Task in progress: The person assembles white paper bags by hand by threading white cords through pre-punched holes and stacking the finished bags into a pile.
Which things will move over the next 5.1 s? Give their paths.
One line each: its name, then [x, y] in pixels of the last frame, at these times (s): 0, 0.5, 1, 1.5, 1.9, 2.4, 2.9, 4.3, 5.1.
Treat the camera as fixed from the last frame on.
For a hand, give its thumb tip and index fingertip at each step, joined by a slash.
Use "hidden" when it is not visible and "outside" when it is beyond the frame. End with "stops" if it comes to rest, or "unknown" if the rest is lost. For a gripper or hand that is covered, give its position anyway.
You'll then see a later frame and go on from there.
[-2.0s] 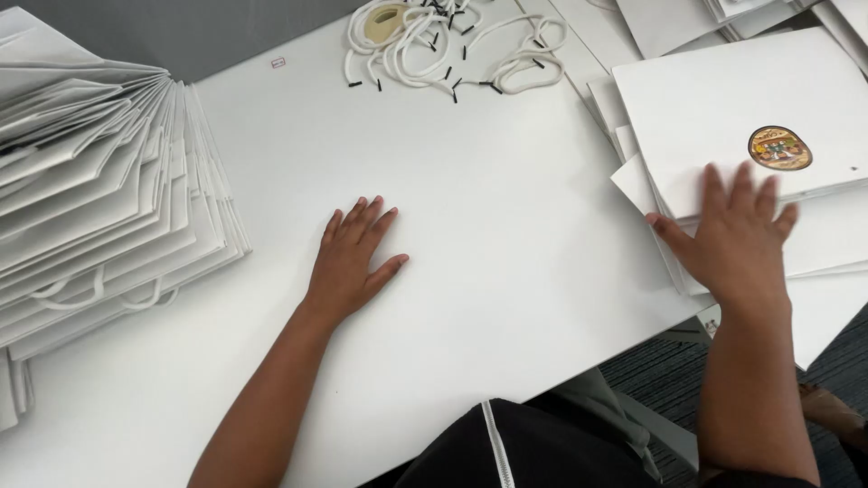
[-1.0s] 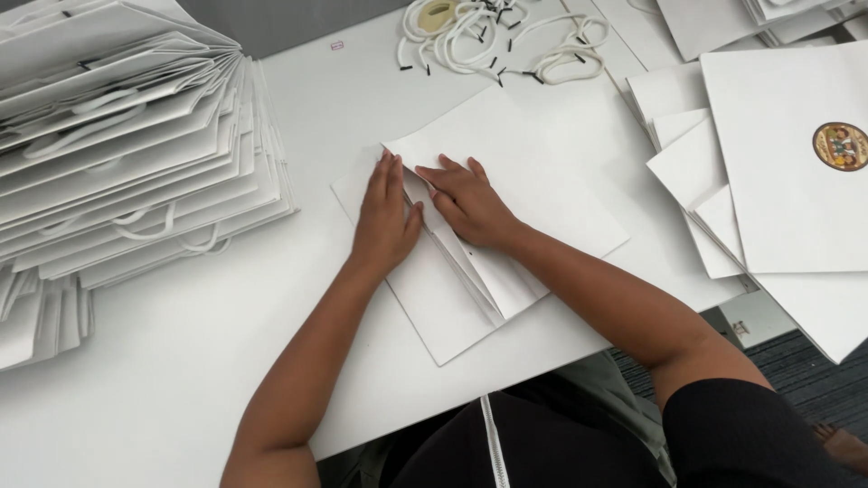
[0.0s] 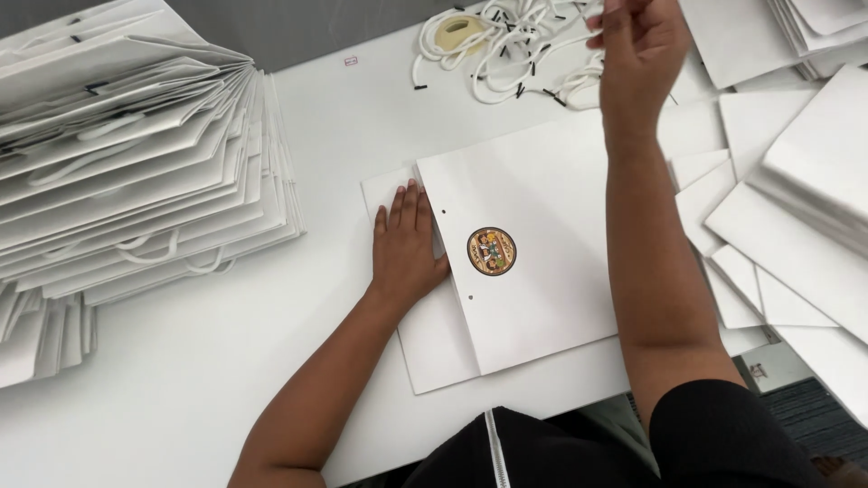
white paper bag with round logo: [502, 255] [501, 256] [500, 256] [503, 258] [502, 258] [504, 260] [500, 249] [499, 224] [498, 222]
white cord with black tips: [563, 47] [550, 119] [533, 171] [521, 161] [527, 169] [521, 144] [565, 175] [489, 174] [491, 182]
left hand: [454, 247]/[418, 191] [450, 254]/[441, 203] [452, 260]/[445, 218] [452, 263]/[449, 226] [456, 262]/[446, 217] [459, 259]/[446, 220] [463, 276]/[461, 227] [456, 264]/[447, 216] [457, 265]/[444, 216]
right hand: outside [613, 19]/[626, 41] [452, 192]/[452, 179] [454, 203]/[449, 196] [456, 203]/[448, 187] [556, 105]/[550, 90] [609, 86]/[592, 78] [463, 246]/[461, 246] [464, 264]/[455, 259]

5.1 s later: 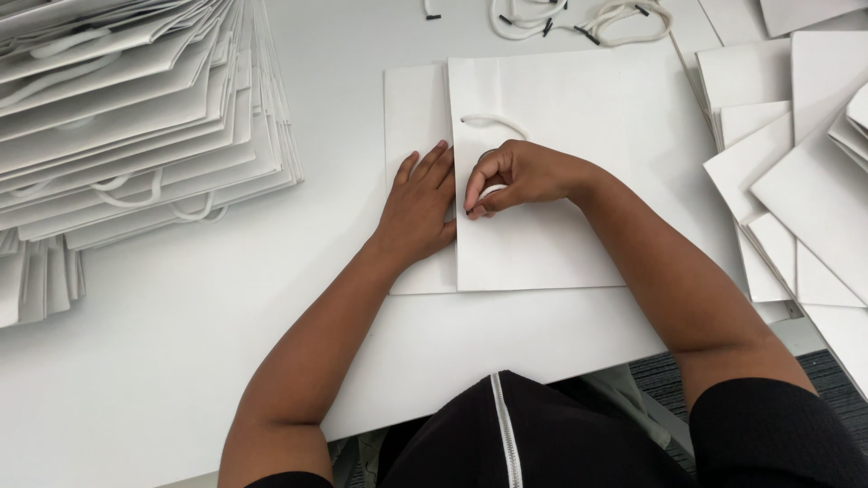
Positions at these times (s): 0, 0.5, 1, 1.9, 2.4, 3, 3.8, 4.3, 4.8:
white paper bag with round logo: [519, 174] [519, 173] [518, 173] [520, 172] [521, 173] [522, 172] [481, 209] [536, 174] [531, 171]
white cord with black tips: [517, 127] [516, 127] [517, 127] [524, 131] [525, 134] [538, 147] [547, 193] [501, 251] [467, 240]
left hand: [473, 217]/[461, 165] [468, 217]/[461, 166] [465, 217]/[459, 165] [456, 219]/[455, 216] [449, 216]/[438, 211] [465, 182]/[449, 173] [484, 171]/[476, 135] [501, 165]/[515, 165] [497, 193]/[502, 179]
right hand: [482, 215]/[473, 210] [484, 212]/[476, 209] [483, 218]/[473, 212] [485, 208]/[470, 206] [485, 198]/[470, 199] [563, 115]/[563, 102] [575, 274]/[607, 238] [459, 372]/[446, 286] [477, 240]/[460, 227]

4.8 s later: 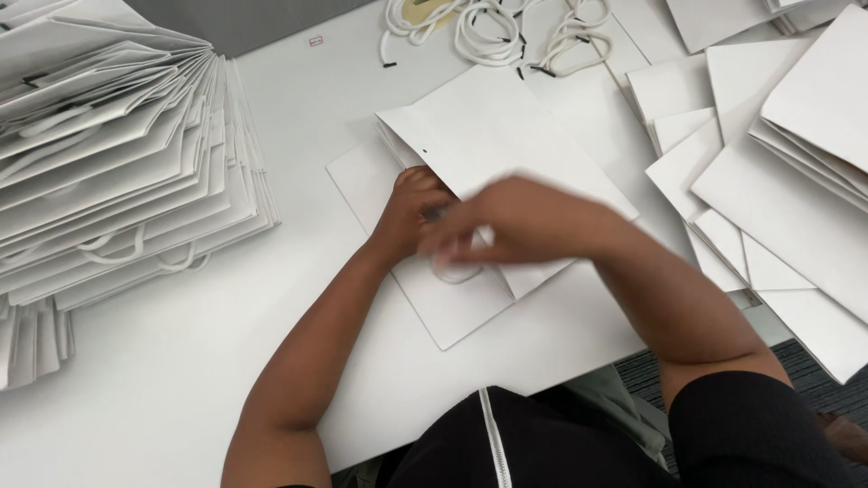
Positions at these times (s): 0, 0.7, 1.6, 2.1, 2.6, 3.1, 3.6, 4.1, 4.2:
white paper bag with round logo: [488, 197] [493, 213] [486, 218] stops
white cord with black tips: hidden [569, 28] [577, 59] [454, 104] [460, 126] stops
left hand: [460, 220]/[462, 206] [453, 219]/[440, 188] [444, 215]/[431, 170] [442, 216]/[430, 174] [443, 218]/[428, 176] [444, 218]/[428, 175] [441, 219]/[432, 185] [442, 217]/[428, 178] [443, 216]/[429, 178]
right hand: [443, 266]/[427, 256] [528, 77]/[524, 72] outside [458, 112]/[455, 105] [443, 141]/[443, 132] [437, 150]/[441, 141] [432, 162]/[435, 155] [435, 146]/[433, 145] [435, 147]/[432, 146]

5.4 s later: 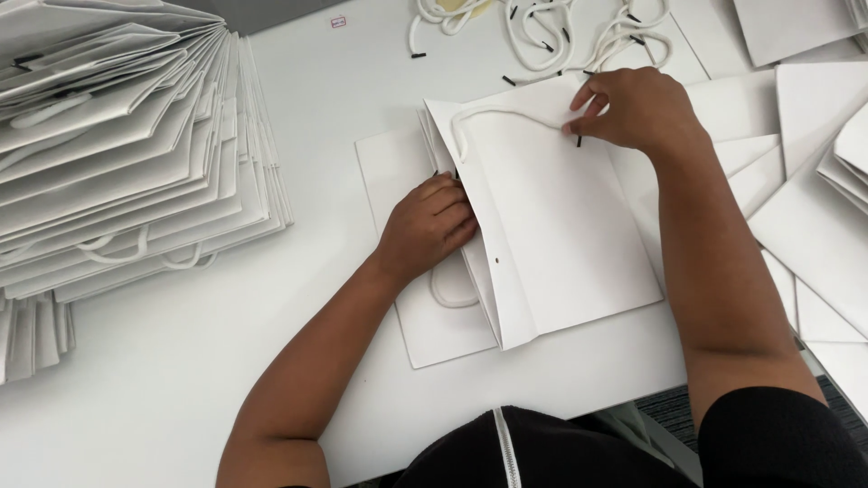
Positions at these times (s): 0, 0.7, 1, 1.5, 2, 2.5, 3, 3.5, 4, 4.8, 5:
white cord with black tips: [499, 111] [547, 108] [573, 100] [523, 155] [516, 174] [512, 184] [507, 187] [507, 188] [506, 186] [509, 225] [532, 229]
left hand: [477, 221]/[475, 211] [478, 225]/[480, 212] [476, 220]/[480, 207] [482, 248]/[479, 228] [483, 258]/[477, 224] [483, 261]/[477, 225] [481, 278]/[483, 219] [481, 272]/[482, 221] [481, 264]/[481, 253] [489, 256]/[482, 243] [505, 268]/[502, 216]
right hand: [568, 124]/[582, 105] [621, 42]/[622, 14] [683, 46]/[679, 41] [534, 213]/[523, 201] [521, 243]/[518, 234] [512, 258]/[510, 245] [505, 266]/[502, 256] [503, 265]/[499, 253] [503, 269]/[497, 252] [519, 231]/[512, 195] [533, 193]/[540, 143]

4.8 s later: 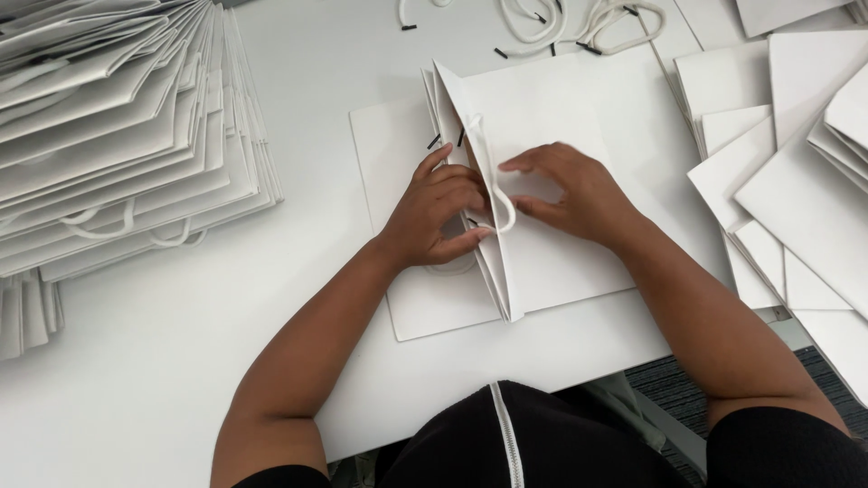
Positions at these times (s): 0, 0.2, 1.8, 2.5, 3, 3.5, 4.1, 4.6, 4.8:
white paper bag with round logo: [502, 198] [503, 198] [473, 235] outside outside [26, 21] [46, 34] outside outside
white cord with black tips: [437, 268] hidden [396, 279] hidden hidden outside outside outside outside
white cord with black tips: [505, 201] [527, 205] hidden hidden hidden hidden hidden hidden hidden
tall stack of white paper bags: [125, 129] [125, 129] [125, 129] [125, 129] [125, 129] [125, 129] [155, 137] [134, 136] [137, 142]
left hand: [484, 232]/[477, 219] [500, 243]/[498, 192] [589, 302]/[521, 185] unknown
right hand: [514, 208]/[507, 171] [529, 170]/[537, 118] [567, 162]/[557, 171] outside outside [347, 151]/[351, 181] [338, 171]/[298, 198] [305, 48]/[253, 104] [272, 48]/[249, 87]

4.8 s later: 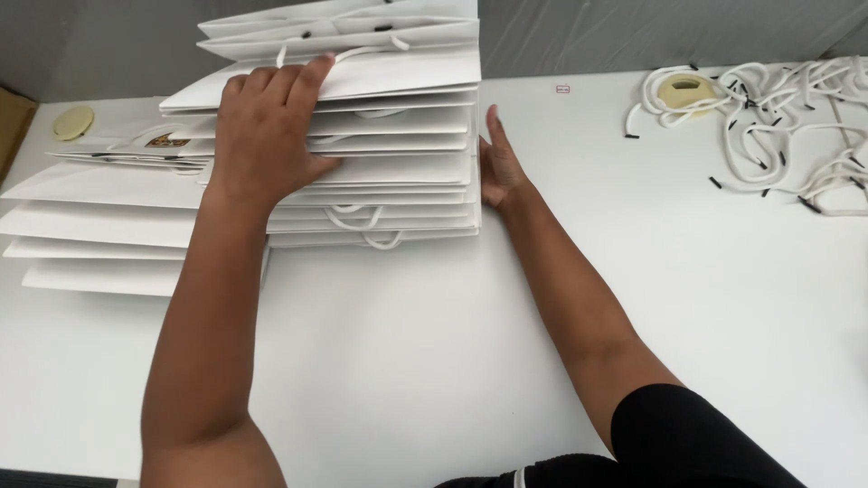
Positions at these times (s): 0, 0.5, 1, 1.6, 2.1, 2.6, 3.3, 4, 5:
white paper bag with round logo: [339, 52] [365, 103] [351, 114] [378, 149] [366, 191] [421, 173] [488, 163] [500, 172] hidden
white cord with black tips: [346, 54] [326, 131] [321, 147] [351, 173] [338, 205] [379, 160] [449, 144] [452, 156] hidden
white cord with black tips: hidden [370, 46] [342, 66] [366, 100] [393, 150] hidden hidden hidden hidden
tall stack of white paper bags: [346, 142] [355, 173] [350, 178] [374, 213] [366, 237] [383, 227] [428, 217] [444, 222] [70, 154]
left hand: [350, 162]/[323, 70] [344, 149]/[347, 156] [332, 170]/[348, 164] [366, 239]/[384, 201] [267, 283]/[252, 253] [238, 226]/[261, 247] [302, 186]/[309, 194] [307, 206]/[332, 203] outside
right hand: [492, 106]/[447, 126] [443, 143]/[433, 148] [526, 109]/[460, 136] [477, 107]/[469, 123] [470, 188]/[491, 180] [513, 210]/[524, 196] [569, 212]/[566, 212] [584, 218]/[567, 218] [210, 95]/[260, 95]

